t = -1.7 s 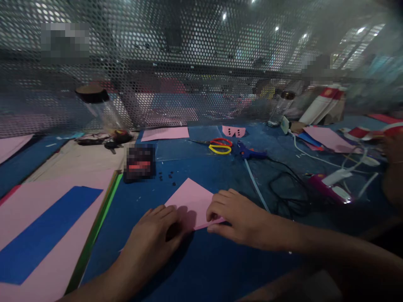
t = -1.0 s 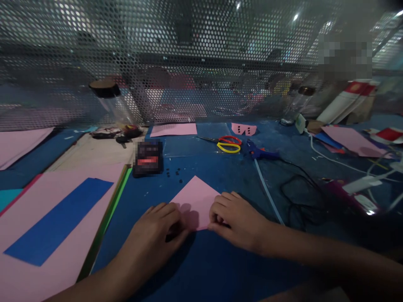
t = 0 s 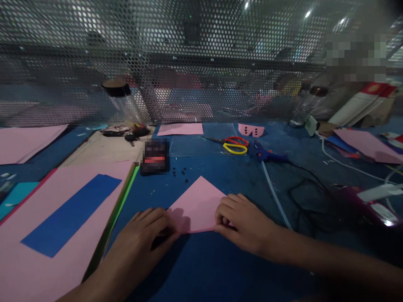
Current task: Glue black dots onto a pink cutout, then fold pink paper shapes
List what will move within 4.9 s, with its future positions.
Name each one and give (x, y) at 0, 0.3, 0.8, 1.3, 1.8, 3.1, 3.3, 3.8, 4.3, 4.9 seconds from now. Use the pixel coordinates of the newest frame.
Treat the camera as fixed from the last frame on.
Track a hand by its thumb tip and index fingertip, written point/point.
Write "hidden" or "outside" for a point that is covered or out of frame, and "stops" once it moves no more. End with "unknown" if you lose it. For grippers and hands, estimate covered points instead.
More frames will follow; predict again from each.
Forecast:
left hand: (176, 231)/(174, 234) (174, 229)/(169, 236) (170, 228)/(159, 237) (160, 229)/(152, 238) (150, 231)/(144, 237) (190, 227)/(188, 232) (189, 226)/(186, 232) (188, 225)/(182, 234) (185, 221)/(179, 230) (185, 222)/(179, 231)
right hand: (217, 228)/(222, 226) (216, 228)/(222, 227) (218, 225)/(222, 227) (218, 226)/(222, 227) (219, 226)/(223, 227) (216, 228)/(221, 226) (218, 227)/(224, 227) (228, 225)/(231, 227) (227, 224)/(230, 224) (236, 224)/(239, 223)

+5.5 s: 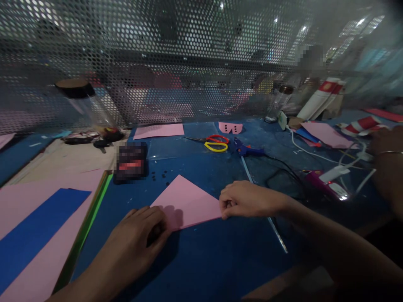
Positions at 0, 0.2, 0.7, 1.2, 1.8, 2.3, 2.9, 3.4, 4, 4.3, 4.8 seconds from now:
right hand: (223, 217)/(227, 217) (226, 216)/(228, 216) (229, 214)/(231, 215) (228, 216)/(234, 214) (220, 218)/(226, 216) (222, 216)/(229, 215) (224, 217)/(231, 214) (225, 215)/(233, 212) (232, 213)/(238, 211) (233, 213)/(238, 209) (227, 219)/(223, 212)

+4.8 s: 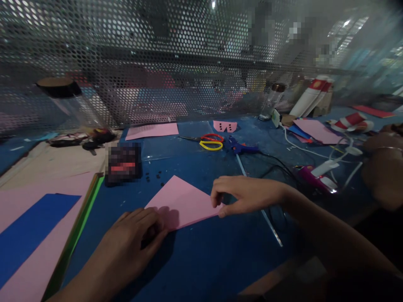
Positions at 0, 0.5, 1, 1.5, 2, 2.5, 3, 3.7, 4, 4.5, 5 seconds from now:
left hand: (166, 228)/(158, 234) (167, 226)/(157, 236) (166, 227)/(156, 236) (167, 227)/(161, 233) (169, 226)/(169, 229) stops
right hand: (223, 217)/(219, 210) (213, 216)/(215, 216) (213, 213)/(218, 214) (211, 215)/(212, 213) (218, 211)/(213, 214) (221, 210)/(214, 214) (217, 213)/(213, 215) (215, 215)/(213, 215) (214, 215)/(213, 215) (213, 214)/(214, 215) (208, 219)/(212, 213)

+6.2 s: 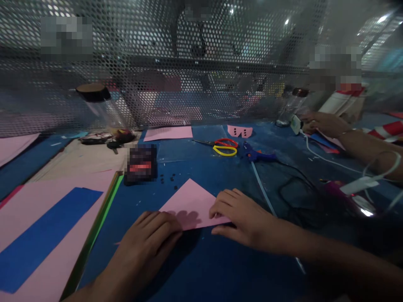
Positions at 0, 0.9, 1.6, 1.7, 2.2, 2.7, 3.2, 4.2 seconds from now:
left hand: (178, 232)/(182, 234) (164, 240)/(175, 238) (158, 237)/(163, 240) (158, 235)/(160, 240) (145, 235)/(149, 242) (139, 236)/(142, 239) (130, 241)/(137, 241) (129, 239)/(133, 244)
right hand: (214, 231)/(213, 220) (217, 228)/(219, 227) (219, 228)/(221, 228) (220, 228)/(221, 228) (225, 225)/(225, 226) (233, 221)/(231, 223) (243, 219)/(241, 223) (220, 228)/(219, 226)

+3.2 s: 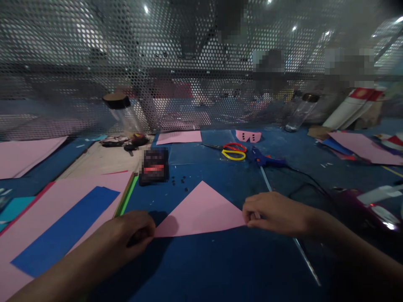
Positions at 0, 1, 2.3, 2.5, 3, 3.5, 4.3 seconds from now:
left hand: (144, 238)/(150, 239) (144, 237)/(147, 242) (184, 231)/(176, 240) (184, 229)/(176, 238) (181, 228)/(167, 237) (172, 229)/(167, 231) (164, 230)/(160, 232)
right hand: (253, 224)/(251, 228) (231, 231)/(229, 229) (225, 227)/(229, 227) (225, 228)/(231, 226) (225, 224)/(234, 224) (230, 224)/(238, 224) (244, 223)/(248, 224)

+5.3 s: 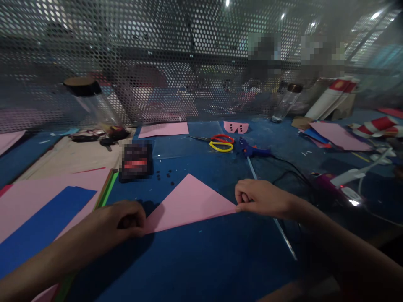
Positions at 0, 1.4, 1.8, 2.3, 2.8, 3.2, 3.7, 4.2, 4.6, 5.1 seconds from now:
left hand: (142, 225)/(141, 228) (185, 220)/(184, 227) (186, 218)/(183, 225) (181, 218)/(182, 221) (178, 219)/(178, 224) (174, 219)/(180, 225) (178, 234)/(195, 226) (179, 234)/(195, 226) (178, 233)/(197, 224) (178, 233)/(199, 221)
right hand: (238, 208)/(242, 204) (238, 209)/(242, 206) (229, 205)/(229, 204) (203, 219)/(208, 217) (204, 216)/(209, 214) (206, 217)/(210, 214) (207, 214)/(208, 214) (214, 213)/(212, 213) (220, 212)/(219, 212) (234, 209)/(233, 210)

